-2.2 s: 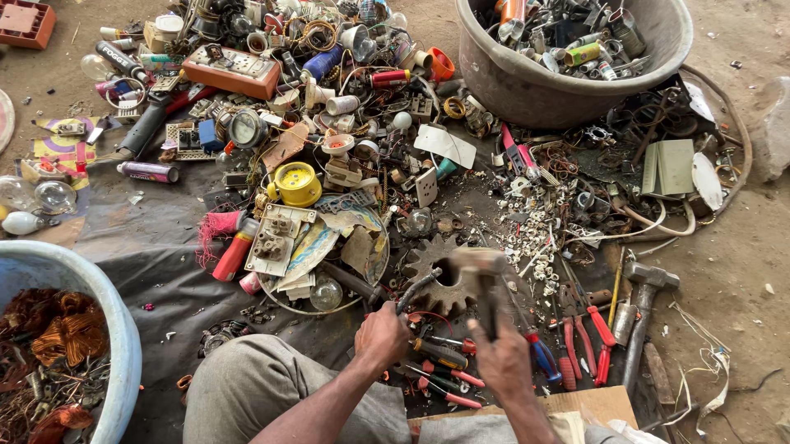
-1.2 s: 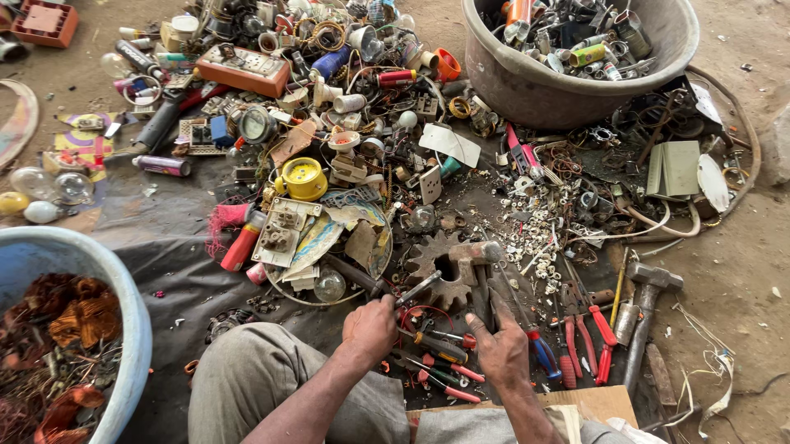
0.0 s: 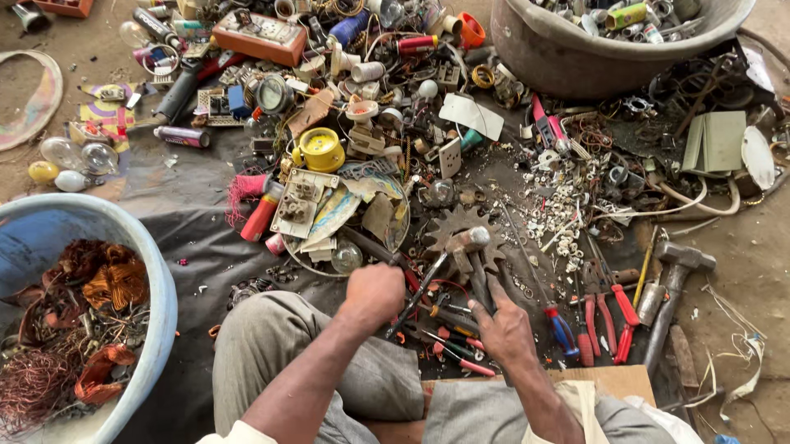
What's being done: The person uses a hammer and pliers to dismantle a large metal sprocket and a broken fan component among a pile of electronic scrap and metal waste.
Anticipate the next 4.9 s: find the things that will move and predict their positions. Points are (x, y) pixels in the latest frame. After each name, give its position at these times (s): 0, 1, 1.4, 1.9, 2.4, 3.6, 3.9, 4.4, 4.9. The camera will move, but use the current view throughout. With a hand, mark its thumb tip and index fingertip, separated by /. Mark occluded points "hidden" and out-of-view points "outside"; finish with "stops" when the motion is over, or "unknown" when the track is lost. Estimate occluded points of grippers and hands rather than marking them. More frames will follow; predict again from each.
short hammer with worn steel head and dark handle: (478, 274) (487, 275) (485, 277) (483, 277) (488, 277) (490, 262) (714, 331) (644, 249) (523, 250)
dark flat steel bar: hidden (391, 248) (386, 233) (379, 214) (436, 232) (442, 248) (453, 245) (449, 250) (448, 240)
left hand: (389, 287)/(388, 289) (378, 259)/(378, 270) (386, 249)/(377, 235) (412, 239)/(406, 215) (445, 250)/(449, 223) (454, 256)/(463, 232) (456, 259)/(463, 233) (450, 260)/(462, 235) (446, 260)/(460, 231)
right hand: (473, 305)/(495, 279) (477, 300)/(495, 275) (477, 301)/(495, 277) (477, 305)/(497, 280) (478, 301)/(500, 279) (489, 289)/(500, 272) (637, 330)/(631, 285) (562, 280)/(563, 253) (520, 284)/(522, 276)

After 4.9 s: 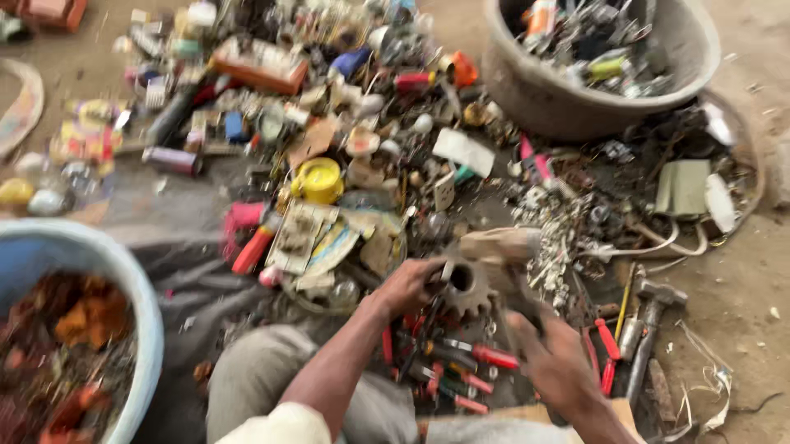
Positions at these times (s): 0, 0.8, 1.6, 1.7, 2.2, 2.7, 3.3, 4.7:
short hammer with worn steel head and dark handle: (516, 286) (709, 374) (515, 300) (529, 286) (504, 296) (500, 305) (591, 324) (503, 337)
thin black rod with shiny metal tip: (421, 338) (421, 338) (421, 338) (421, 338) (421, 338) (421, 338) (421, 338) (449, 298)
dark flat steel bar: (442, 275) (443, 282) (445, 279) (445, 279) (439, 275) (443, 279) (447, 284) (411, 244)
left hand: (440, 295)/(453, 267) (444, 296)/(455, 272) (441, 286)/(462, 259) (440, 297)/(458, 266) (438, 293)/(456, 269) (442, 301)/(459, 283) (441, 294)/(457, 269) (443, 304)/(435, 305)
right hand: (516, 320)/(515, 311) (533, 319)/(535, 290) (499, 317)/(531, 292) (533, 329)/(543, 320) (503, 334)/(515, 326) (498, 323)/(515, 316) (503, 334)/(510, 325) (484, 340)/(480, 348)

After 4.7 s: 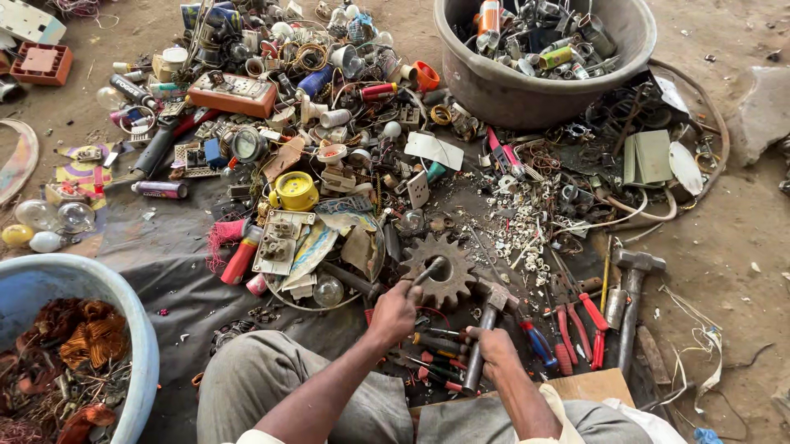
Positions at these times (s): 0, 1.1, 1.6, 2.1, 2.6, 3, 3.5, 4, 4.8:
short hammer with worn steel head and dark handle: (486, 323) (488, 292) (477, 291) (482, 292) (470, 292) (460, 289) (467, 298) (466, 300) (442, 299)
thin black rod with shiny metal tip: (416, 281) (405, 294) (404, 293) (406, 292) (400, 290) (411, 281) (410, 284) (403, 286) (393, 298)
left hand: (419, 292)/(413, 294) (399, 308)/(394, 312) (396, 307)/(392, 304) (396, 309)/(393, 306) (397, 312)/(389, 314) (408, 294)/(403, 297) (403, 297)/(400, 299) (393, 302)/(391, 300) (401, 298)/(391, 310)
right hand: (469, 328)/(465, 336) (480, 316)/(503, 289) (473, 319)/(490, 288) (476, 317)/(493, 285) (469, 320)/(488, 286) (462, 319)/(479, 288) (469, 327)/(486, 296) (466, 327)/(477, 299) (448, 323)/(456, 291)

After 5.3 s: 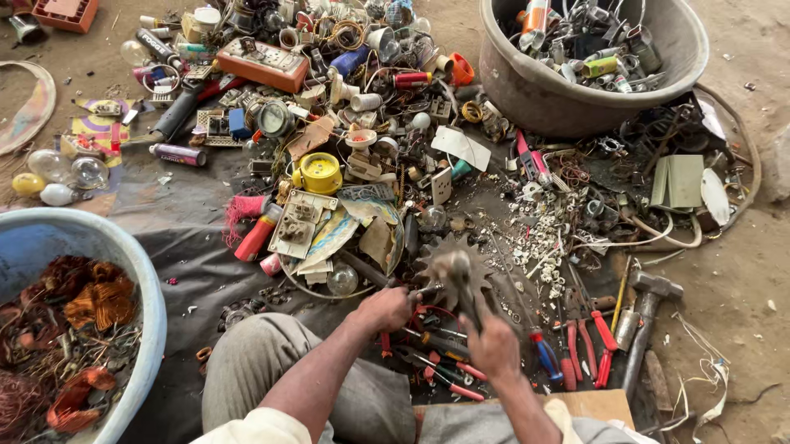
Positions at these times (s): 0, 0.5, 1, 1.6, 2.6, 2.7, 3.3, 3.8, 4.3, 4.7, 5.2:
short hammer with worn steel head and dark handle: (467, 294) (472, 289) (484, 317) (489, 300) (486, 311) (496, 308) (494, 299) (491, 304) (488, 300) stops
thin black rod with shiny metal tip: (416, 296) (423, 293) (426, 288) (418, 301) (425, 283) (423, 288) (421, 285) (419, 286) (426, 302) (433, 294) (435, 290)
left hand: (421, 298)/(410, 304) (424, 296)/(410, 301) (425, 299)/(413, 294) (414, 314)/(402, 317) (417, 297)/(412, 302) (412, 300)/(407, 305) (409, 318)/(409, 317) (411, 312)/(408, 315) (430, 303)/(417, 318) (435, 293)/(425, 311) (436, 290)/(424, 313)
right hand: (463, 316)/(475, 289) (470, 314)/(485, 290) (472, 326)/(476, 334) (478, 309)/(489, 309) (479, 317)/(475, 335) (488, 315)/(482, 330) (486, 314)/(482, 322) (480, 315)/(482, 317) (481, 308)/(474, 322) (481, 309)/(474, 313) (477, 305)/(476, 320)

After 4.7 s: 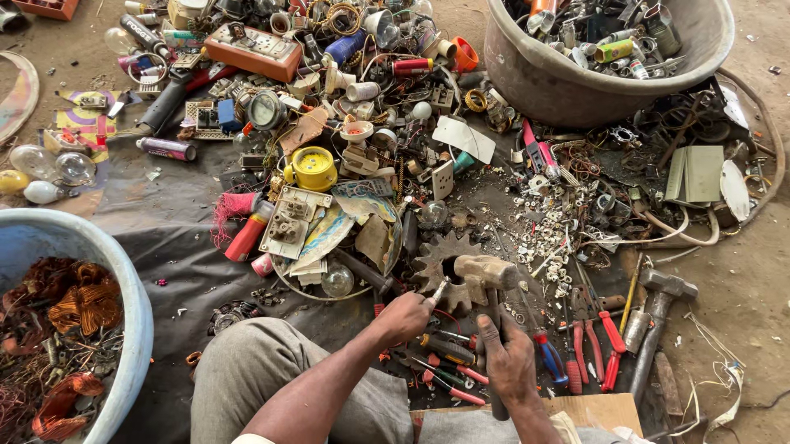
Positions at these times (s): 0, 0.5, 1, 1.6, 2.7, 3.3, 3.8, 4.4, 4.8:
short hammer with worn steel head and dark handle: (490, 308) (487, 304) (671, 350) (599, 326) (507, 315) (511, 295) (474, 306) (484, 304) (481, 298)
left hand: (435, 299)/(425, 317) (435, 297)/(424, 320) (435, 299)/(424, 316) (434, 309)/(427, 318) (437, 312)/(424, 312) (436, 319)/(425, 321) (441, 298)/(438, 313) (443, 297)/(445, 310) (446, 292)/(450, 309)
right hand: (483, 319)/(476, 322) (478, 313)/(478, 326) (599, 370)/(578, 342) (540, 341)/(527, 332) (501, 318)/(493, 340) (500, 306)/(515, 322) (469, 325)/(484, 331) (479, 324)/(491, 320) (479, 315)/(498, 315)

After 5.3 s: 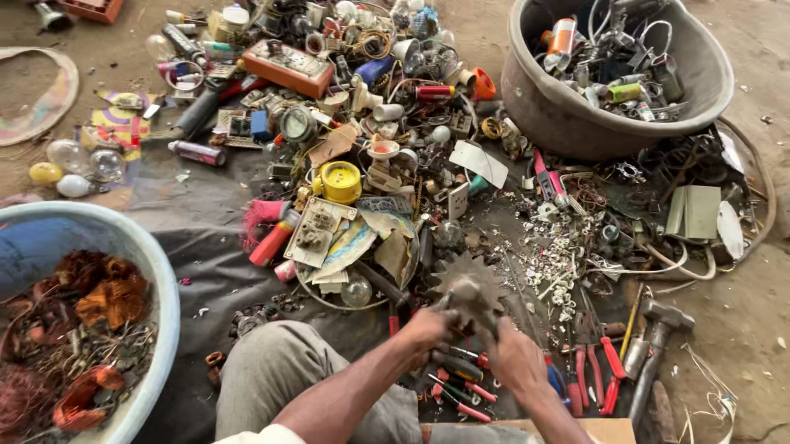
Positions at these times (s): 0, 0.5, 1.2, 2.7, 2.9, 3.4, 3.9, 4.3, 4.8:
short hammer with worn steel head and dark handle: (479, 312) (638, 408) (550, 355) (480, 314) (503, 307) (501, 303) (490, 313) (629, 343) (598, 303)
left hand: (450, 311)/(452, 325) (447, 326)/(445, 329) (449, 322)/(452, 329) (417, 323)/(410, 320) (420, 320)/(411, 321) (423, 327)/(415, 323) (423, 334)/(419, 325) (429, 325)/(420, 324) (436, 316)/(424, 330)
right hand: (488, 321)/(497, 316) (551, 345)/(528, 335) (499, 332)/(499, 317) (481, 332)/(496, 339) (503, 320)/(503, 326) (494, 313)/(508, 329) (494, 325)/(495, 342) (590, 369)/(572, 341) (563, 340)/(543, 340)

